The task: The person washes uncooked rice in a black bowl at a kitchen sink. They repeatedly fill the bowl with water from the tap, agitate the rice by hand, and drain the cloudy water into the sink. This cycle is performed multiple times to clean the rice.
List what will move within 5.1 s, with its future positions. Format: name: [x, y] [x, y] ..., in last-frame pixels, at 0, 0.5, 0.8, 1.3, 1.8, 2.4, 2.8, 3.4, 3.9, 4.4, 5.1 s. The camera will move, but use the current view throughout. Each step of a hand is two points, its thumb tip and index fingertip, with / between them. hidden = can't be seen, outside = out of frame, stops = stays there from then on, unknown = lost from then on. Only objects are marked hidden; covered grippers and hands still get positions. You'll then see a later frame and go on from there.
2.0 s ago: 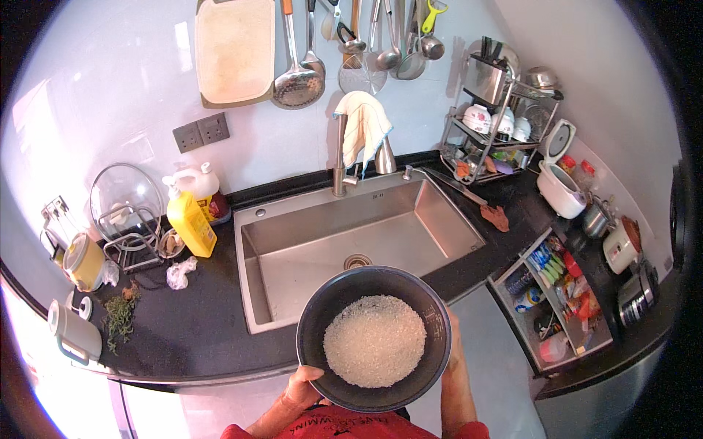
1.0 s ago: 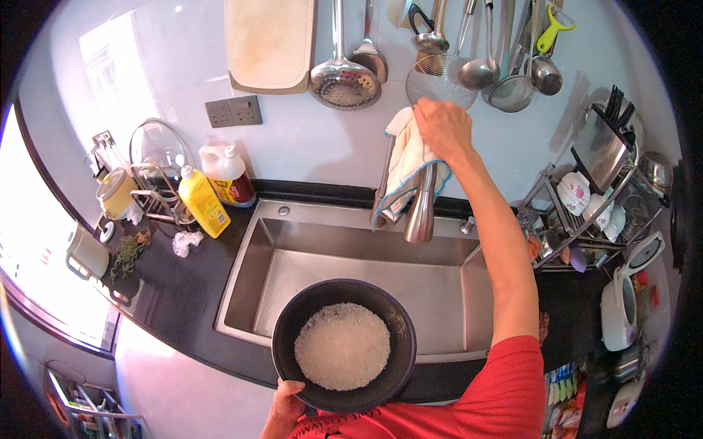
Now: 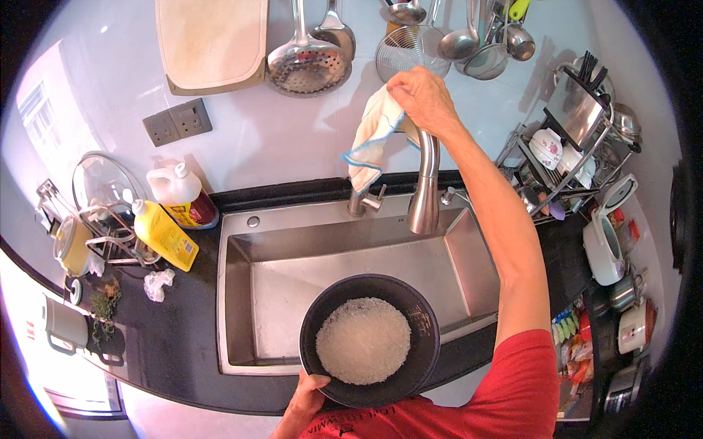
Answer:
black and gold rice cooker bowl with rice: [369, 341] [376, 340] [391, 340] [386, 337] [393, 329] [396, 325] [406, 315] [400, 293] [399, 285] [393, 285] [409, 292]
cream dishcloth with blue trim: [377, 132] [385, 132] [391, 130] [493, 125] [502, 192] [466, 198] [476, 197] stops
left hand: [324, 380]/[331, 351] [339, 385]/[340, 356] [360, 390]/[358, 361] [364, 389]/[354, 360] [376, 379]/[363, 350] [381, 373]/[368, 347] [388, 364]/[379, 338] [377, 344]/[372, 320] [380, 333]/[360, 305] [358, 323]/[362, 306] [388, 320]/[361, 298]
right hand: [397, 88]/[392, 88] [417, 89]/[413, 90] [402, 94]/[394, 90] [543, 104]/[535, 94] [519, 180]/[517, 174] [477, 199]/[476, 188] [442, 191]/[436, 181] [393, 201]/[382, 193] [445, 256]/[423, 254] [437, 258]/[418, 258] [450, 280]/[430, 283]

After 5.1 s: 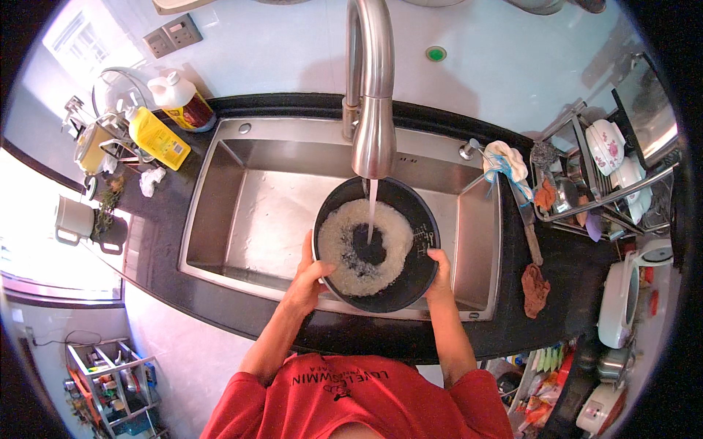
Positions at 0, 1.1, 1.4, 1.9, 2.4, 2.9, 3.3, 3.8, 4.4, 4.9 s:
black and gold rice cooker bowl with rice: [376, 244] [355, 238] [348, 236] [361, 235] [350, 229] [359, 239] [363, 231] [363, 240] [365, 241] [353, 246]
left hand: [329, 267]/[321, 232] [309, 263]/[321, 246] [303, 266]/[315, 245] [313, 267]/[320, 241] [303, 259]/[317, 237] [310, 268]/[318, 243] [316, 257]/[329, 242] [318, 269]/[326, 248] [322, 276]/[319, 244] [309, 284]/[313, 251]
right hand: [432, 249]/[411, 243] [412, 231]/[392, 229] [405, 227]/[390, 219] [418, 233]/[399, 228] [409, 218]/[395, 207] [419, 240]/[400, 235] [420, 225]/[404, 219] [425, 234]/[404, 231] [434, 225]/[411, 221] [435, 205]/[417, 202]

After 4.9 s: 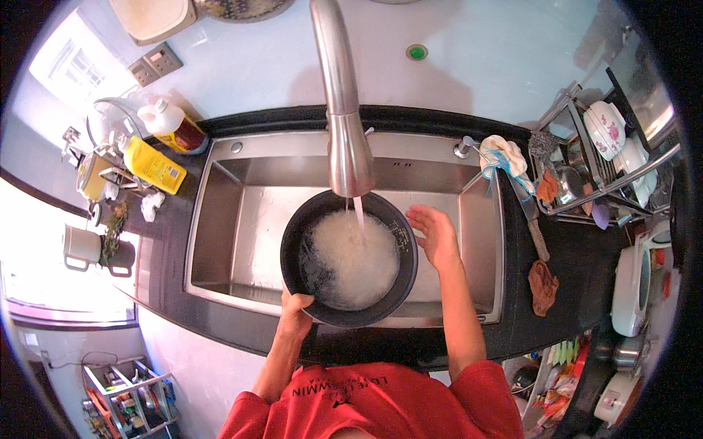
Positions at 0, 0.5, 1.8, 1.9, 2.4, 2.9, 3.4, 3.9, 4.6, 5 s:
steel faucet lever: [368, 132] [361, 136] [343, 137] stops
right hand: [430, 210]/[412, 207] [377, 137]/[371, 132] [347, 276]/[352, 267] [346, 291]/[349, 283] [314, 260]/[317, 256] [328, 301]/[327, 296] [331, 238]/[332, 230] [342, 303]/[337, 295] [342, 251]/[341, 242] [319, 296]/[318, 293]

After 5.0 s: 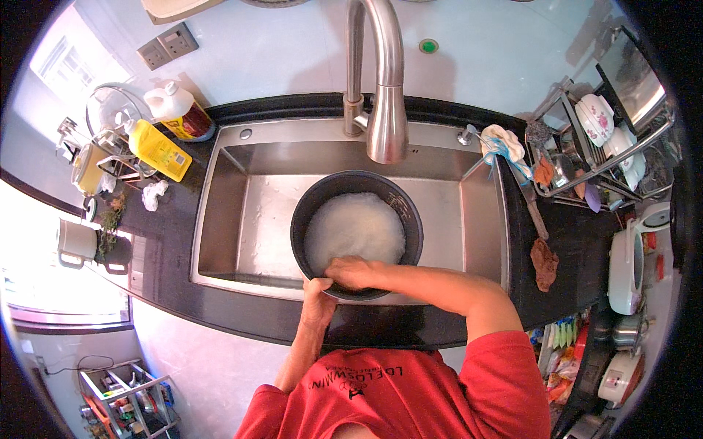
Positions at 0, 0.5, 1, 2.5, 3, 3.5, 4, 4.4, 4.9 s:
left hand: [324, 280]/[330, 259] [329, 282]/[322, 253] [330, 284]/[324, 256] [335, 285]/[321, 248] [329, 284]/[326, 258] [331, 284]/[325, 254] [333, 287]/[323, 252] stops
right hand: [333, 279]/[331, 277] [345, 234]/[340, 226] [339, 282]/[335, 280] [363, 270]/[361, 264] [327, 246]/[330, 243] [353, 277]/[350, 272] [332, 232]/[332, 228] [349, 269]/[348, 255] [336, 267]/[338, 252]

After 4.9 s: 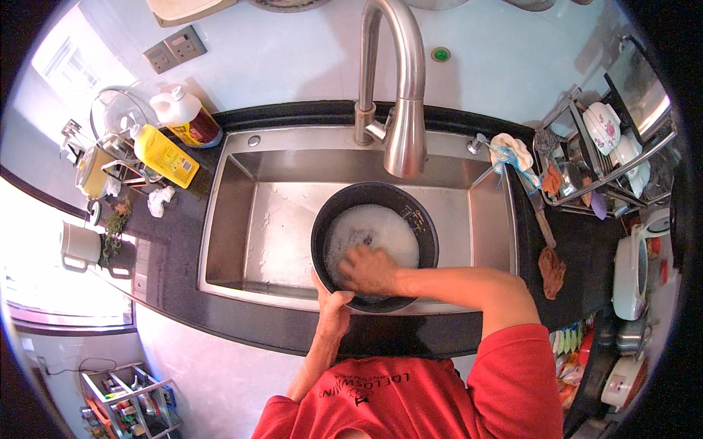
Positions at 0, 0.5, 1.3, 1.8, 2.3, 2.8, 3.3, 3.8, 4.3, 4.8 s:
black and gold rice cooker bowl with rice: [375, 247] [374, 245] [362, 244] [326, 245] [311, 252] [295, 252] stops
left hand: [347, 297]/[331, 259] [344, 293]/[332, 259] [330, 289]/[331, 266] [297, 294]/[281, 253] [284, 304]/[251, 261] [279, 299]/[227, 265] [274, 301]/[219, 266] [288, 304]/[223, 270] [298, 302]/[223, 265] [303, 304]/[228, 259]
right hand: [345, 277]/[348, 261] [362, 270]/[361, 261] [350, 277]/[348, 274] [413, 194]/[404, 197] [377, 215]/[364, 222] [359, 225]/[348, 231] [359, 229]/[344, 235] [358, 231]/[342, 239] stops

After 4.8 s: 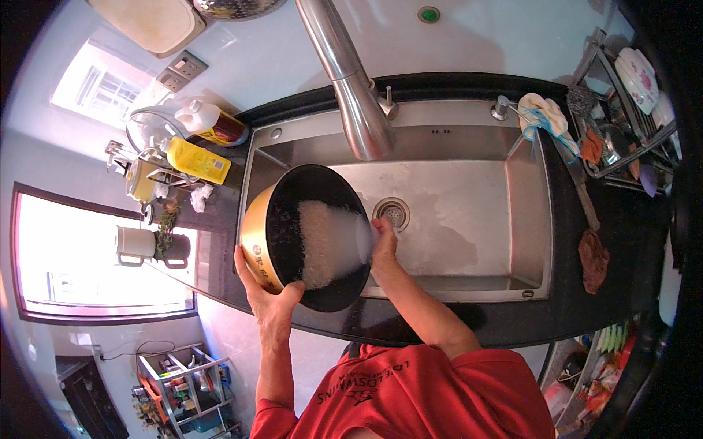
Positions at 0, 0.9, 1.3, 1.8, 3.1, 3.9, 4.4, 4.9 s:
black and gold rice cooker bowl with rice: [306, 238] [308, 241] [307, 243] [309, 243] [321, 242] stops
left hand: [297, 285]/[239, 246] [306, 288]/[242, 251] [311, 289]/[243, 254] [315, 292]/[245, 253] [334, 291]/[263, 253] [338, 291]/[266, 254] stops

